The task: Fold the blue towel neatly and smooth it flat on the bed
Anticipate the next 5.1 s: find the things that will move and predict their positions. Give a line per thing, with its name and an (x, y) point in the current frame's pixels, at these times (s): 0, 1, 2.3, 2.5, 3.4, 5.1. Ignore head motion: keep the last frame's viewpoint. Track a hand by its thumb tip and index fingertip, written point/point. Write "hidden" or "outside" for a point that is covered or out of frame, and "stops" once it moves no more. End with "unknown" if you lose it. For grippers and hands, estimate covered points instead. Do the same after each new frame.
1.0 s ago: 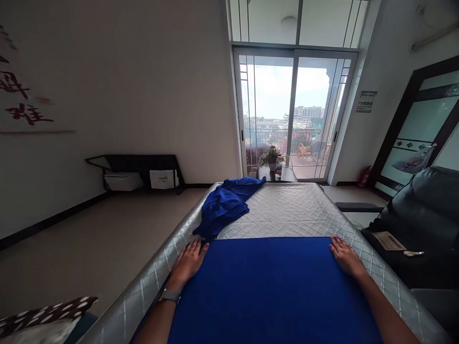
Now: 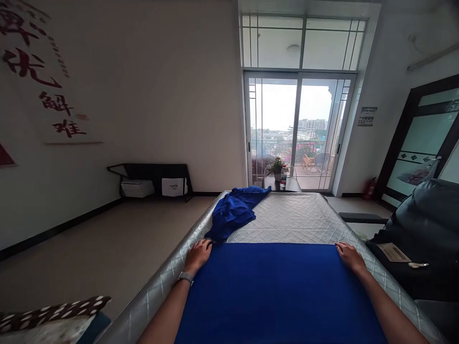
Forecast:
flat folded blue towel: (275, 290) (273, 280) (273, 283) stops
left hand: (210, 245)/(211, 242) (209, 242)/(210, 241) (218, 254)/(220, 246) (215, 251)/(215, 243) (215, 250)/(212, 242) (214, 252)/(215, 245)

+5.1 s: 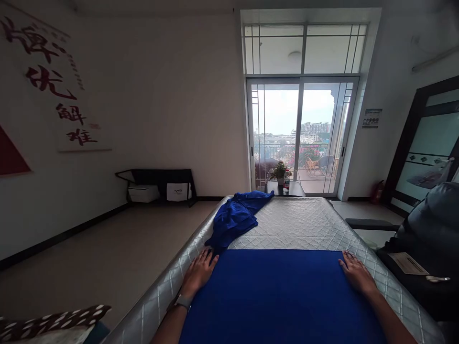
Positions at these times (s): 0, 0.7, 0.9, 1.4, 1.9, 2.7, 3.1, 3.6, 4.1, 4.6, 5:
right hand: (343, 264)/(343, 253) (314, 260)/(313, 249) (283, 262)/(284, 250) (297, 264)/(299, 252) (339, 264)/(341, 253) (278, 266)/(276, 252) (305, 263)/(305, 251) (334, 265)/(335, 255) (310, 262)/(313, 250) (276, 267)/(279, 254) (328, 263)/(332, 253)

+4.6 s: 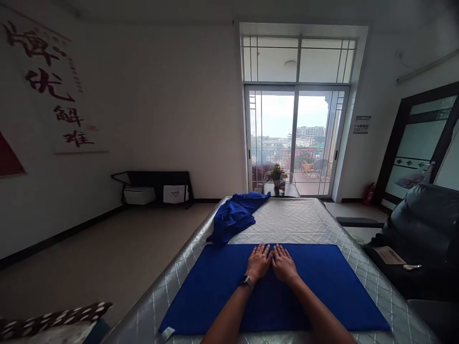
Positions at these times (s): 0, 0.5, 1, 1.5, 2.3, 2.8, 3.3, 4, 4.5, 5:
left hand: (272, 255)/(270, 247) (226, 258)/(226, 249) (214, 256)/(211, 249) (269, 254)/(267, 246) (213, 253)/(210, 246) (211, 255)/(211, 248) (215, 251)/(211, 244) (272, 262)/(270, 251) (212, 268)/(212, 258) (227, 263)/(222, 253)
right hand: (272, 259)/(274, 248) (317, 255)/(321, 246) (330, 255)/(334, 248) (271, 254)/(271, 245) (332, 256)/(334, 247) (332, 256)/(334, 247) (331, 255)/(332, 245) (272, 261)/(272, 250) (321, 260)/(324, 251) (310, 259)/(312, 249)

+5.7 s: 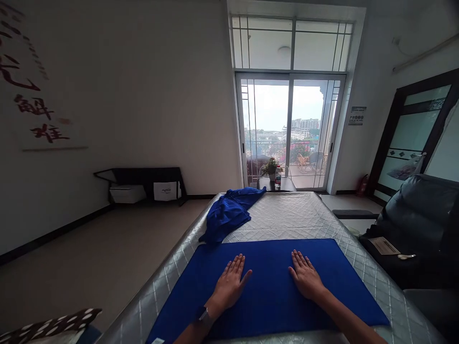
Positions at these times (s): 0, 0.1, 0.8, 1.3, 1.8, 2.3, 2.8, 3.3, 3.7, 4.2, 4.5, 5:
left hand: (248, 275)/(245, 260) (225, 280)/(227, 268) (258, 287)/(258, 266) (228, 305)/(226, 280) (187, 314)/(195, 293) (275, 275)/(270, 259) (221, 287)/(226, 272) (214, 275)/(216, 261) (271, 252)/(267, 243) (262, 254)/(259, 243) (221, 255)/(218, 246) (212, 257)/(212, 250)
right hand: (290, 269)/(293, 254) (311, 269)/(313, 255) (276, 281)/(277, 264) (309, 290)/(310, 272) (349, 293)/(346, 276) (271, 275)/(271, 259) (312, 273)/(314, 260) (310, 266)/(312, 254) (268, 253)/(268, 243) (276, 252)/(278, 242) (323, 250)/(321, 242) (327, 251)/(328, 241)

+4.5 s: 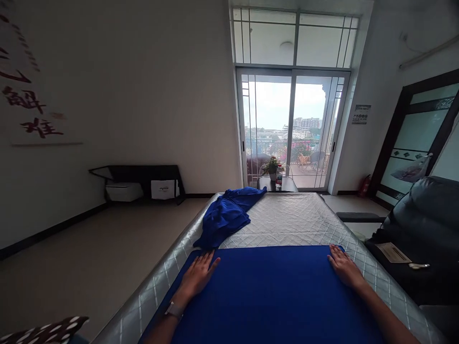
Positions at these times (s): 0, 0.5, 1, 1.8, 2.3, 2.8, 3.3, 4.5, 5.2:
left hand: (218, 262)/(215, 251) (208, 263)/(208, 255) (209, 262)/(208, 254) (206, 254)/(203, 245) (272, 262)/(269, 250) (219, 260)/(219, 250) (206, 259)/(204, 251) (252, 261)/(251, 249) (208, 260)/(205, 253)
right hand: (329, 258)/(326, 249) (334, 259)/(334, 247) (334, 259)/(333, 247) (317, 255)/(316, 244) (270, 262)/(269, 250) (313, 257)/(313, 247) (329, 256)/(330, 246) (285, 261)/(286, 248) (331, 258)/(332, 247)

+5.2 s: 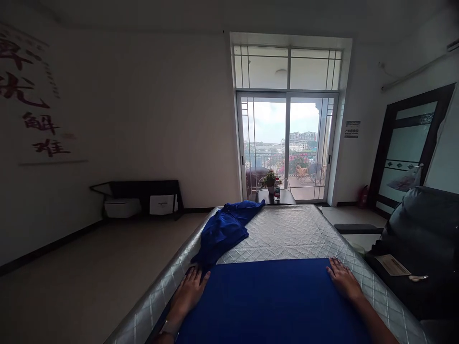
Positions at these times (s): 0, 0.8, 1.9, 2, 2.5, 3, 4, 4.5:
left hand: (205, 277)/(203, 270) (268, 274)/(269, 264) (206, 277)/(205, 269) (206, 278)/(204, 270) (200, 276)/(198, 267) (252, 269)/(251, 261) (204, 282)/(211, 271) (206, 272)/(206, 268)
right hand: (329, 271)/(330, 260) (270, 279)/(266, 265) (332, 271)/(332, 260) (332, 272)/(332, 260) (333, 272)/(332, 260) (284, 270)/(282, 258) (327, 268)/(328, 258) (330, 266)/(329, 256)

